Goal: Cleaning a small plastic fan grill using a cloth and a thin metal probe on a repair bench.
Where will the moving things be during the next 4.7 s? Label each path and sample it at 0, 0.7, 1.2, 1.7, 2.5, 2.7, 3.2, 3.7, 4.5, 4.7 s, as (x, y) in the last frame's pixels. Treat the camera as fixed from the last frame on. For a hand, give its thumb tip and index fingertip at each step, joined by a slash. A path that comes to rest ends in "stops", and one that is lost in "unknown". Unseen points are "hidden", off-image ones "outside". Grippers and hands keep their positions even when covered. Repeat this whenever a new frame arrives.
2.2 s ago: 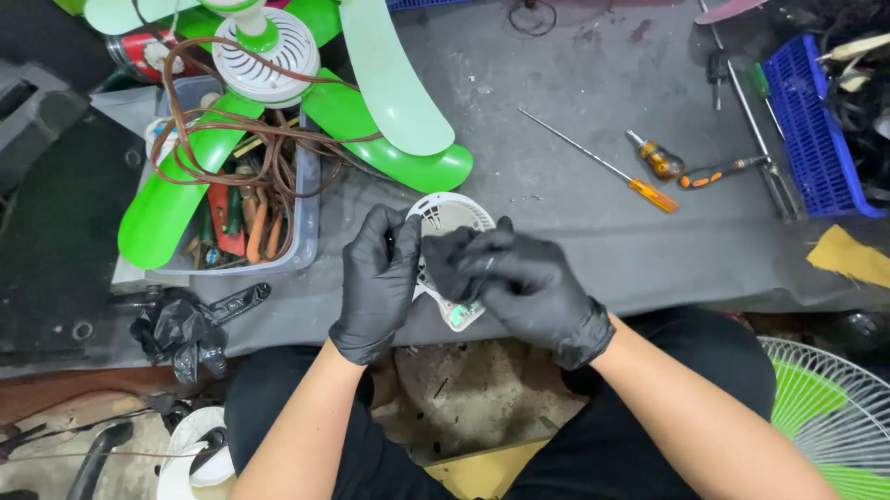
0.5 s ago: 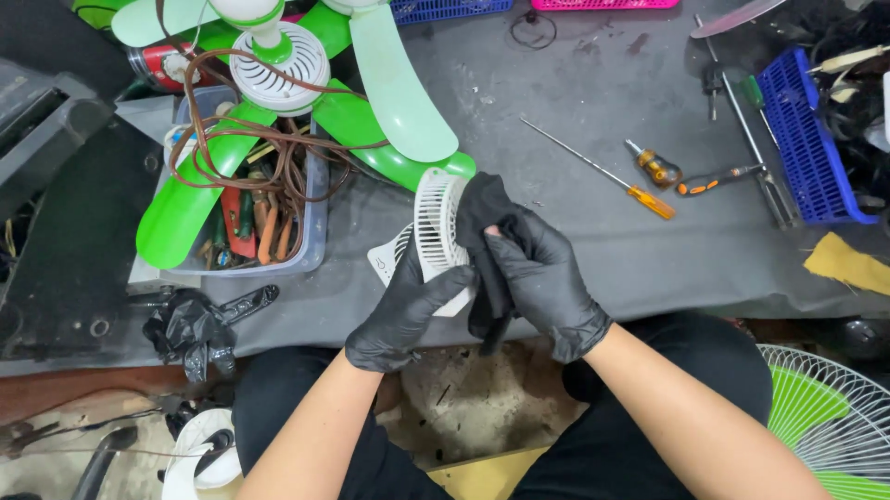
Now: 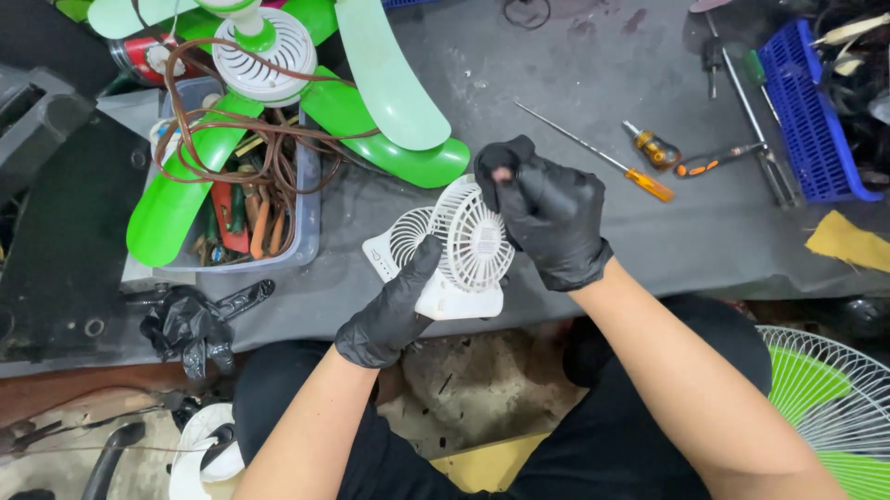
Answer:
white mini fan body: (467, 250) (474, 247) (498, 275) (505, 276) (452, 225) (412, 210) (389, 211) (412, 208) (474, 250) (462, 267)
black cloth: (501, 167) (502, 160) (498, 200) (537, 192) (474, 271) (449, 241) (449, 273) (434, 256) (492, 202) (480, 209)
left hand: (441, 234)/(477, 224) (494, 290)/(466, 190) (468, 261)/(477, 213) (497, 294)/(510, 235) (445, 243)/(468, 258) (406, 231)/(437, 213) (349, 221)/(399, 198) (398, 200)/(436, 194) (493, 274)/(483, 204) (482, 271)/(473, 208)
right hand: (504, 168)/(515, 189) (534, 153)/(528, 174) (511, 207)/(486, 209) (605, 135)/(554, 132) (451, 273)/(463, 242) (441, 244)/(450, 234) (437, 238)/(446, 229) (422, 265)/(422, 268) (494, 182)/(475, 168) (472, 220)/(459, 199)

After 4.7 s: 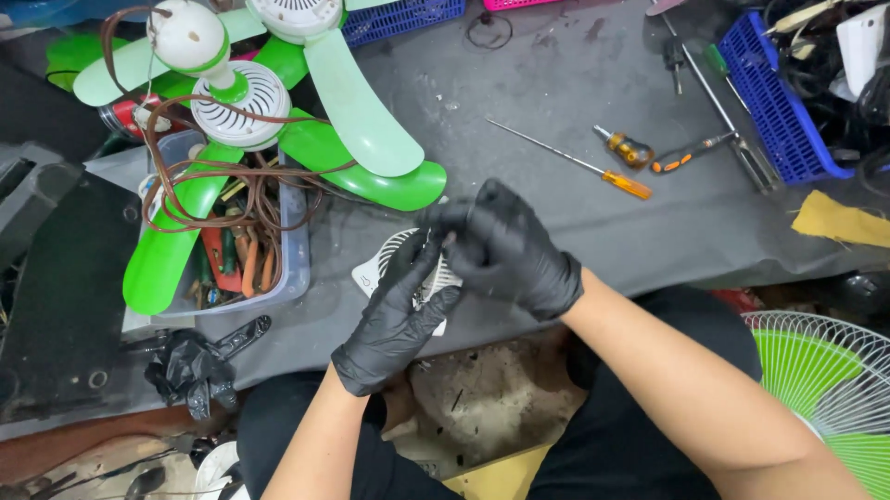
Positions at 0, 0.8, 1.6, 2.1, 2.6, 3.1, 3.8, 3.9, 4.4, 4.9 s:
white mini fan body: (441, 282) (423, 267) (375, 222) (352, 224) (368, 237) (389, 241) (385, 245) (381, 245) (372, 250) (441, 248)
black cloth: (448, 225) (488, 246) (423, 263) (449, 257) (425, 285) (438, 287) (440, 287) (437, 290) (429, 281) (467, 312)
left hand: (460, 284)/(445, 224) (429, 266)/(411, 210) (364, 227)/(352, 207) (345, 242)/(300, 209) (355, 247)/(347, 221) (354, 268)/(376, 224) (375, 239)/(387, 209) (377, 237)/(387, 209) (324, 255)/(363, 214) (436, 258)/(471, 246)
right hand: (442, 236)/(425, 218) (490, 157)/(500, 144) (392, 284)/(403, 263) (445, 242)/(434, 221) (416, 291)/(407, 269) (427, 300)/(416, 282) (424, 303)/(425, 276) (420, 305)/(418, 275) (412, 275)/(411, 250) (434, 282)/(450, 269)

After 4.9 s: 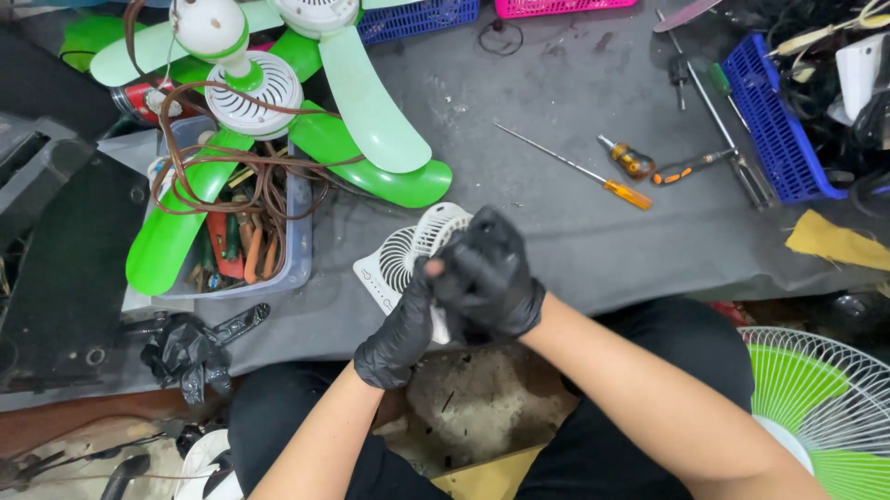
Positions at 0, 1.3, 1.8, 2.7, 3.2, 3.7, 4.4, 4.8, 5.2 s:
white mini fan body: (441, 243) (377, 254) (388, 257) (399, 254) (399, 253) (387, 252) (385, 257) (393, 258) (392, 257)
black cloth: (466, 306) (443, 295) (442, 301) (442, 304) (440, 304) (440, 294) (444, 293) stops
left hand: (435, 253)/(470, 242) (357, 252)/(353, 189) (388, 263)/(366, 183) (428, 268)/(367, 189) (418, 264)/(355, 186) (407, 261)/(346, 185) (391, 256)/(345, 195) (409, 266)/(346, 198) (412, 268)/(353, 205)
right hand: (434, 275)/(450, 263) (410, 313)/(421, 304) (413, 326)/(424, 315) (418, 315)/(449, 309) (413, 316)/(439, 310) (416, 319)/(412, 279) (420, 304)/(411, 274) (431, 321)/(415, 281) (421, 315)/(421, 293)

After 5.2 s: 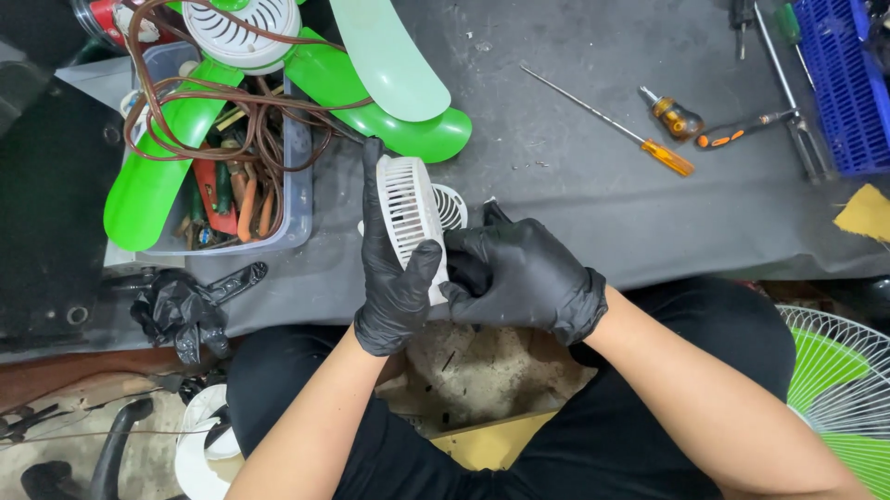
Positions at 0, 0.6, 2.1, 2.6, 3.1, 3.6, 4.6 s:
white mini fan body: (410, 222) (357, 219) (456, 263) (457, 263) (435, 224) (426, 217) (403, 215)
black cloth: (470, 271) (486, 265) (477, 284) (484, 289) (488, 300) (493, 291) (491, 288)
left hand: (433, 237)/(367, 159) (346, 197)/(358, 139) (451, 219)/(482, 210) (455, 217)/(500, 215) (422, 209)/(413, 156) (431, 230)/(379, 150) (422, 226)/(354, 148)
right hand: (441, 290)/(442, 266) (494, 220)/(464, 207) (453, 281)/(451, 287) (470, 281)/(458, 295) (446, 283)/(450, 294) (459, 281)/(453, 285) (445, 276)/(456, 284)

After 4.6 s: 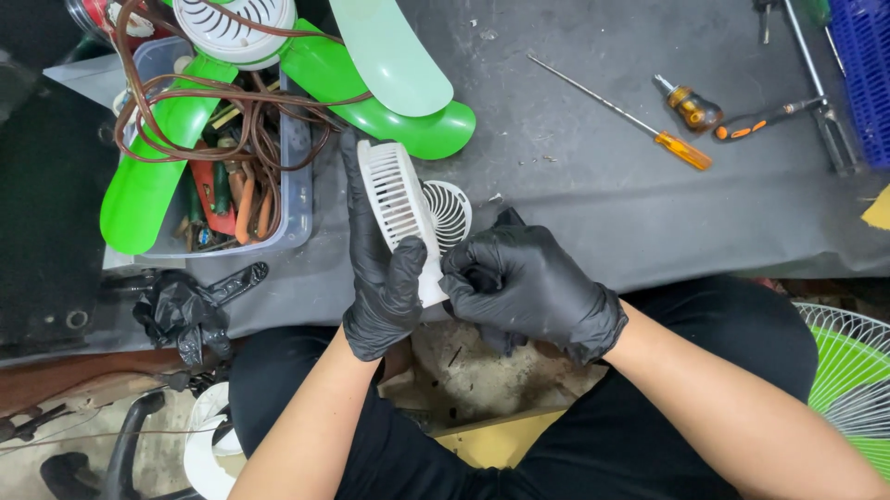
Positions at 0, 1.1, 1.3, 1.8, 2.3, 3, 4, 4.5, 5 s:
white mini fan body: (400, 218) (385, 225) (386, 227) (381, 229) (388, 221) (384, 213) (370, 223) (388, 228) (392, 226)
black cloth: (492, 294) (480, 310) (480, 311) (482, 313) (484, 306) (491, 304) (480, 313) (493, 314) (496, 315)
left hand: (420, 230)/(349, 148) (418, 248)/(322, 173) (423, 251)/(323, 176) (410, 258)/(306, 186) (420, 231)/(323, 171) (399, 237)/(320, 172) (403, 250)/(301, 185) (433, 264)/(324, 185) (426, 257)/(330, 183)
right hand: (445, 282)/(456, 290) (440, 273)/(431, 264) (445, 280)/(436, 263) (446, 294)/(442, 274) (451, 273)/(450, 274) (452, 273)/(448, 270) (443, 278)/(439, 269) (451, 286)/(447, 285) (460, 282)/(454, 278)

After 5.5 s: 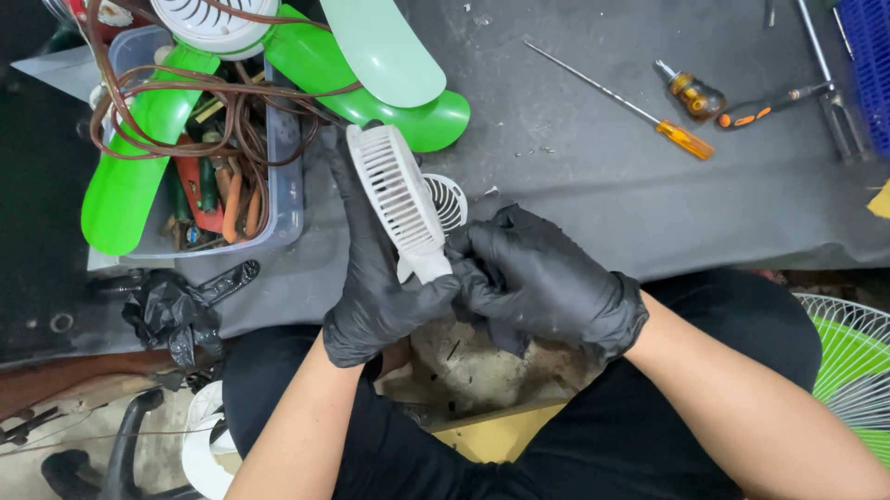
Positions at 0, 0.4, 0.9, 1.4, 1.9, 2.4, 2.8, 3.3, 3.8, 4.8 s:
white mini fan body: (399, 201) (413, 196) (410, 194) (408, 191) (385, 187) (362, 181) (348, 172) (366, 182) (362, 185) (397, 204)
black cloth: (496, 312) (502, 311) (500, 309) (504, 302) (512, 272) (544, 223) (636, 170) (617, 175) (411, 300) (466, 265)
white plastic battery cover: hidden hidden hidden hidden hidden (555, 120) (603, 54) stops
left hand: (451, 252)/(343, 153) (462, 262)/(337, 120) (458, 259)/(333, 117) (460, 253)/(333, 114) (421, 245)/(318, 111) (328, 223)/(340, 148) (304, 197)/(345, 126) (296, 201)/(360, 124) (333, 211)/(341, 135) (454, 215)/(371, 164)
right hand: (459, 287)/(455, 273) (473, 271)/(478, 275) (470, 261)/(474, 267) (472, 260)/(466, 253) (495, 210)/(483, 192) (563, 114)/(559, 94) outside/(655, 59) (560, 122)/(572, 86) (393, 252)/(398, 237) (454, 200)/(452, 171)

